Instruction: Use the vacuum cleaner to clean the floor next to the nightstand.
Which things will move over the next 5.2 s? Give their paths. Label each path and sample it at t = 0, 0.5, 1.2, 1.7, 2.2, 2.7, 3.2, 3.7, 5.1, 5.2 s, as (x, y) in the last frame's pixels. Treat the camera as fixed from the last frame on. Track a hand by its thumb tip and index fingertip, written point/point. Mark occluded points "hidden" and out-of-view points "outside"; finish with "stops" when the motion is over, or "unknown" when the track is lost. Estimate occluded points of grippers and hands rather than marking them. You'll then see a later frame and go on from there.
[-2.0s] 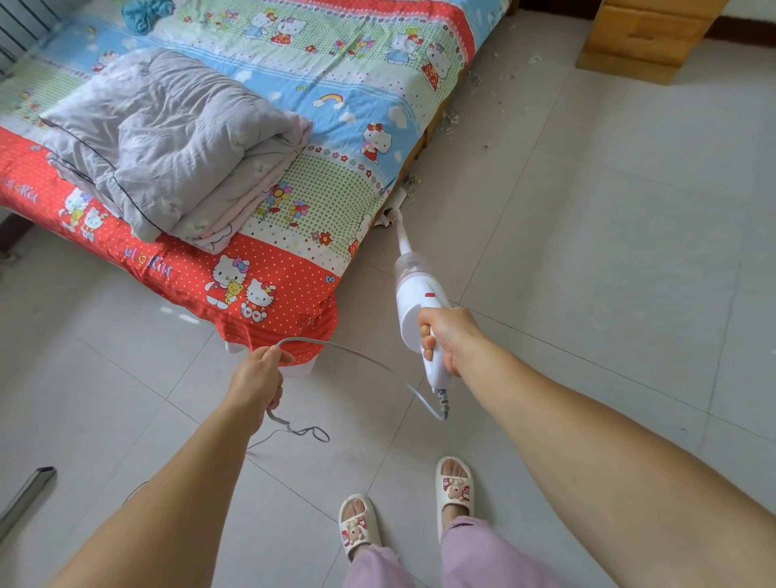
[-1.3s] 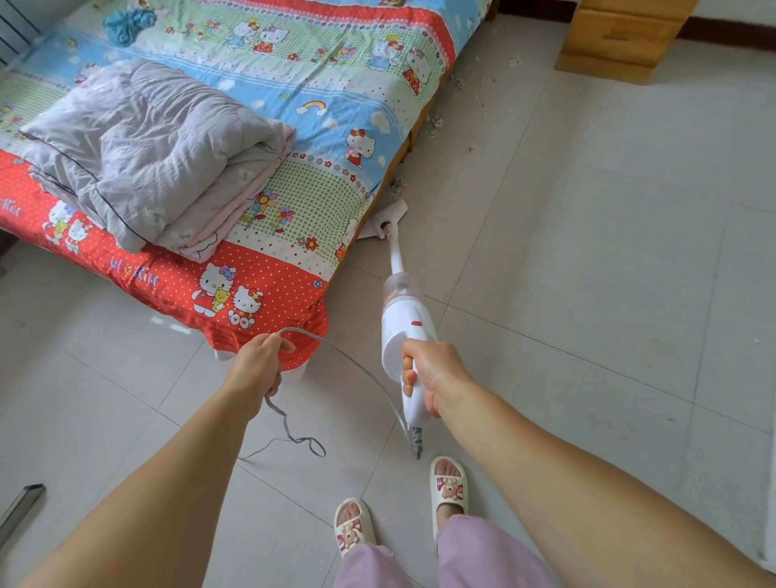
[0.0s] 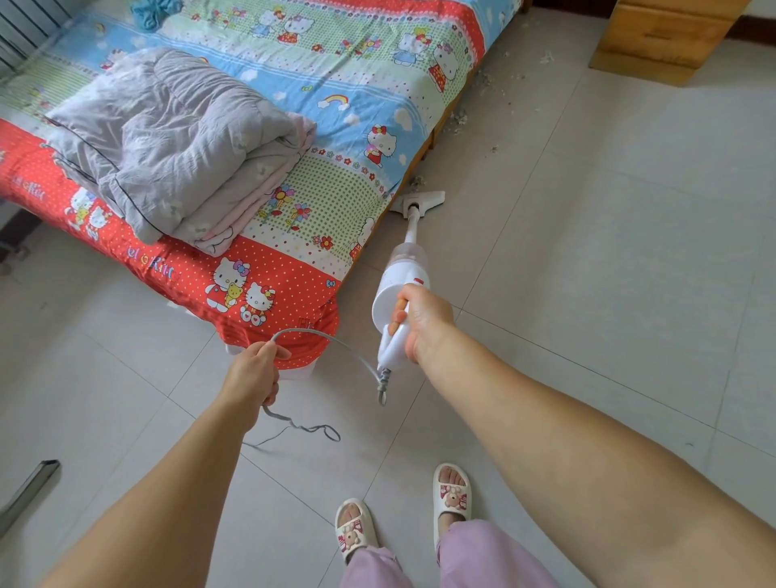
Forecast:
white stick vacuum cleaner: (401, 279) (404, 265) (450, 247) (432, 228) (441, 258) (414, 339) (310, 439) (226, 504) outside outside
grey vacuum power cord: (281, 332) (278, 328) (302, 324) (301, 307) (313, 311) (287, 342) (226, 382) (189, 411) (231, 580) outside
left hand: (272, 354)/(288, 358) (269, 350)/(284, 355) (290, 340)/(305, 347) (292, 321)/(308, 328) (302, 323)/(319, 332) (274, 352)/(290, 364) (213, 392)/(229, 407) (179, 422)/(191, 435) outside outside
right hand: (398, 309)/(398, 298) (398, 293)/(401, 282) (453, 277)/(454, 273) (428, 254)/(429, 251) (454, 282)/(447, 260) (417, 371)/(415, 355) (291, 468)/(291, 471) (187, 529)/(186, 537) outside outside

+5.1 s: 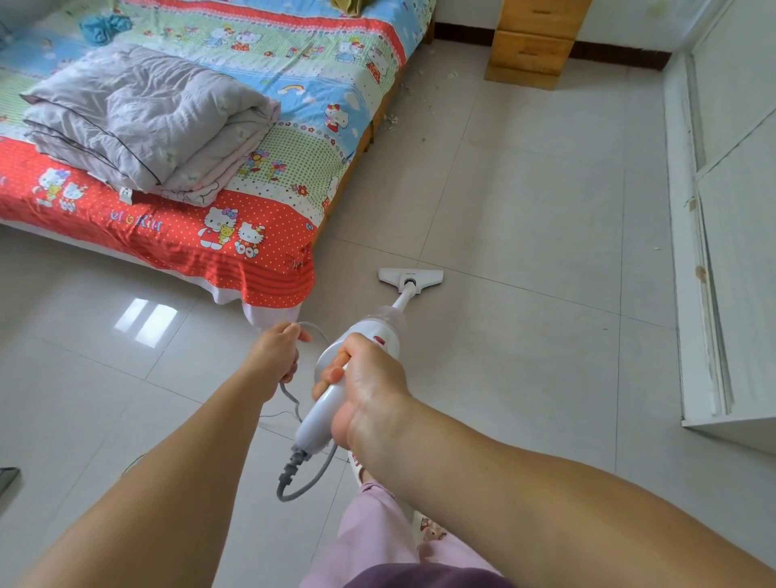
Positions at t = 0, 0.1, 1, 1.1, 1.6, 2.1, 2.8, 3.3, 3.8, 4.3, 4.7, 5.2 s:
white stick vacuum cleaner: (370, 337) (372, 346) (371, 303) (367, 299) (367, 326) (384, 424) (380, 411) (366, 350) (353, 318) (350, 258) (361, 232) (374, 185)
grey vacuum power cord: (301, 324) (303, 331) (312, 297) (308, 293) (279, 366) (316, 353) (315, 341) (306, 330) (284, 380) (292, 268) (265, 223) (281, 164)
left hand: (293, 335)/(308, 340) (296, 341)/(311, 346) (307, 307)/(321, 314) (304, 303)/(318, 310) (294, 308)/(306, 318) (304, 352)/(316, 366) (305, 347)/(320, 354) (298, 337)/(313, 347) (297, 327)/(311, 335) (283, 275)/(296, 283) (259, 238)/(271, 236) (276, 169)/(288, 173)
right hand: (333, 357)/(344, 358) (323, 366)/(341, 372) (328, 334)/(338, 328) (322, 325)/(333, 320) (301, 345)/(309, 351) (304, 450)/(319, 466) (312, 432)/(325, 442) (313, 366)/(329, 377) (313, 349)/(321, 343) (328, 287)/(337, 280) (354, 257)/(357, 240) (360, 214)/(365, 203)

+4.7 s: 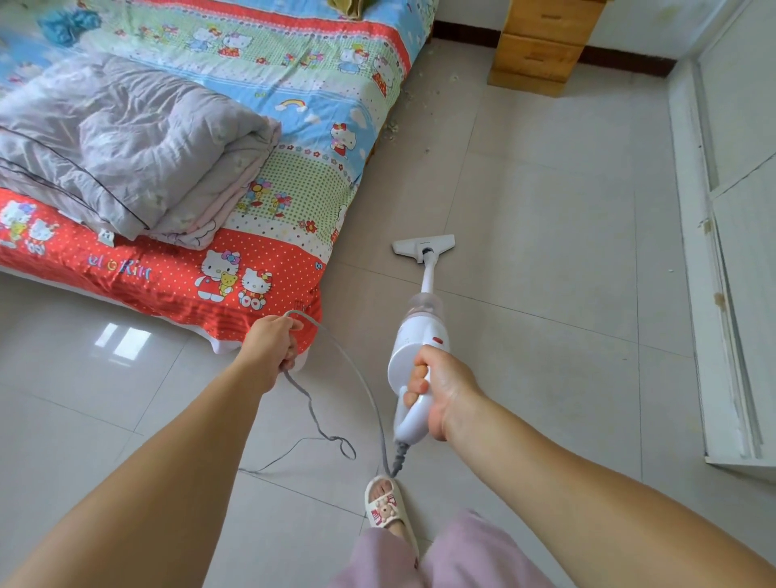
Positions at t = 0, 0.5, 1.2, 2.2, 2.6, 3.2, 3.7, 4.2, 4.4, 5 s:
white stick vacuum cleaner: (420, 337) (426, 267) (460, 145) (418, 85) (415, 66) (442, 59) (461, 55) (473, 53) (470, 52) (479, 69)
grey vacuum power cord: (293, 312) (308, 235) (389, 122) (374, 61) (374, 58) (398, 51) (412, 40) (420, 42) (418, 41) (422, 33)
left hand: (286, 331)/(301, 329) (302, 242)/(317, 245) (377, 121)/(387, 117) (366, 56)/(374, 51) (364, 46)/(372, 43) (390, 38)/(394, 37) (407, 33)/(410, 32) (411, 40)/(419, 38) (409, 38)/(415, 38) (418, 34)/(422, 38)
right hand: (412, 368)/(416, 348) (410, 303)/(417, 292) (455, 175)/(461, 166) (406, 110)/(414, 100) (402, 89)/(409, 80) (430, 76)/(432, 75) (449, 75)/(451, 69) (463, 77)/(467, 67) (458, 74)/(462, 66) (474, 92)/(477, 87)

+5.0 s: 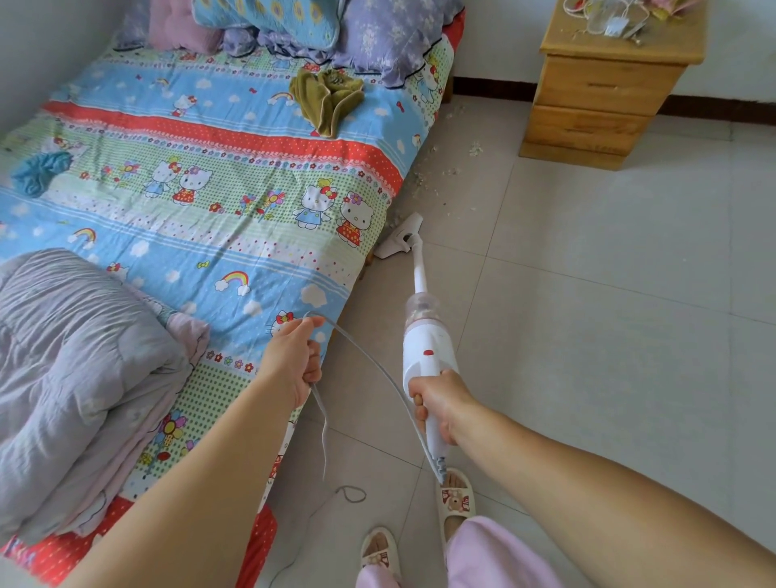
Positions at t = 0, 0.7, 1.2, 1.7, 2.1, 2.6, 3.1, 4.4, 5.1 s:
white stick vacuum cleaner: (427, 347) (447, 331) (447, 318) (444, 302) (426, 273) (430, 278) (447, 324) (480, 319) (458, 261)
grey vacuum power cord: (323, 318) (345, 301) (347, 295) (352, 272) (347, 235) (353, 235) (377, 257) (379, 270) (363, 222)
left hand: (312, 325)/(324, 322) (336, 311)/(349, 309) (337, 303)/(352, 303) (342, 278)/(357, 281) (338, 247)/(352, 248) (344, 243)/(358, 246) (370, 262)/(384, 266) (373, 278)/(385, 281) (355, 231)/(368, 232)
right hand: (414, 394)/(419, 386) (446, 378)/(450, 363) (449, 362)/(449, 352) (448, 340)/(447, 334) (427, 307)/(426, 308) (429, 317)/(428, 317) (446, 370)/(444, 362) (468, 358)/(468, 354) (448, 299)/(452, 291)

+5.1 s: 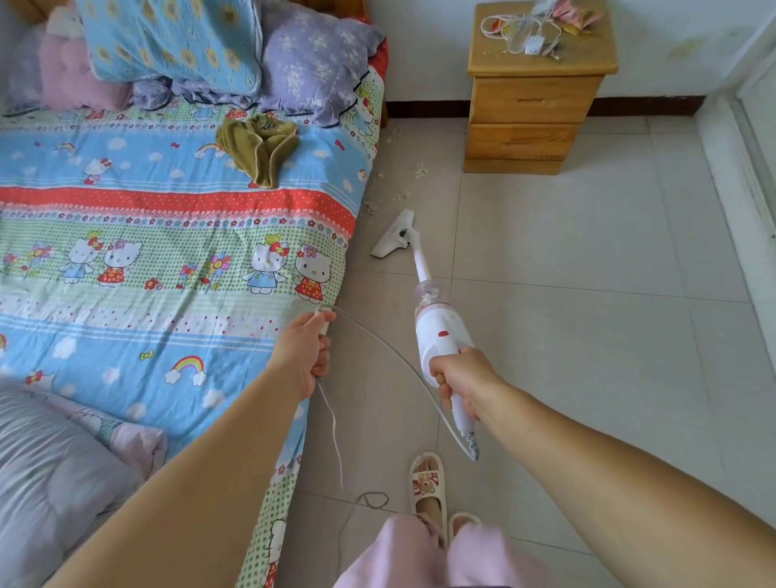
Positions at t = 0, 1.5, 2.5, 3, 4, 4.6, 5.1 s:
white stick vacuum cleaner: (440, 330) (466, 238) (464, 223) (454, 200) (478, 267) (479, 303) (457, 294)
grey vacuum power cord: (327, 307) (379, 230) (390, 214) (375, 215) (402, 212) (398, 227) (377, 235)
left hand: (320, 319)/(336, 316) (376, 236)/(386, 237) (383, 219)/(393, 220) (370, 225)/(380, 226) (396, 213)/(407, 216) (393, 230)/(407, 235) (365, 241)/(378, 241)
right hand: (438, 374)/(440, 365) (466, 273)/(463, 270) (472, 254)/(468, 255) (456, 229)/(457, 229) (495, 306)/(487, 306) (491, 355)/(491, 351) (457, 337)/(458, 338)

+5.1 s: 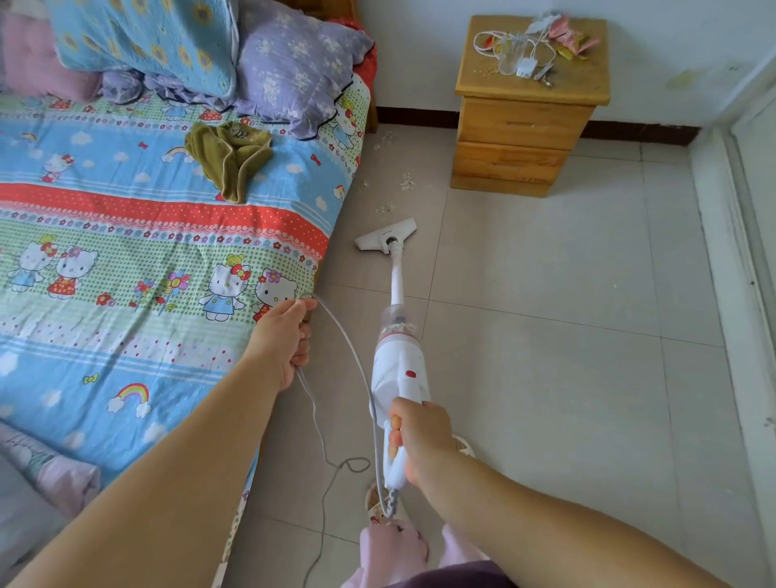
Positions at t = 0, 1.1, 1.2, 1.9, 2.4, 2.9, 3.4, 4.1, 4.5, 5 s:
white stick vacuum cleaner: (399, 366) (403, 290) (401, 290) (365, 369) (338, 385) (402, 339) (460, 262) (477, 212) (455, 209) (440, 199)
grey vacuum power cord: (315, 298) (316, 283) (313, 286) (289, 328) (273, 345) (303, 312) (361, 264) (367, 233) (352, 196) (341, 187)
left hand: (301, 305)/(317, 304) (303, 291)/(317, 289) (299, 296)/(313, 294) (273, 326)/(289, 325) (251, 336)/(268, 336) (292, 317)/(306, 317) (358, 276)/(369, 274) (361, 242)/(376, 244) (347, 201)/(359, 204) (337, 191)/(348, 197)
right hand: (392, 416)/(395, 414) (388, 318)/(386, 315) (385, 318)/(384, 310) (331, 403)/(341, 404) (295, 416)/(317, 410) (371, 379)/(372, 372) (442, 301)/(450, 296) (478, 250)/(479, 244) (451, 248)/(451, 243) (434, 236)/(438, 229)

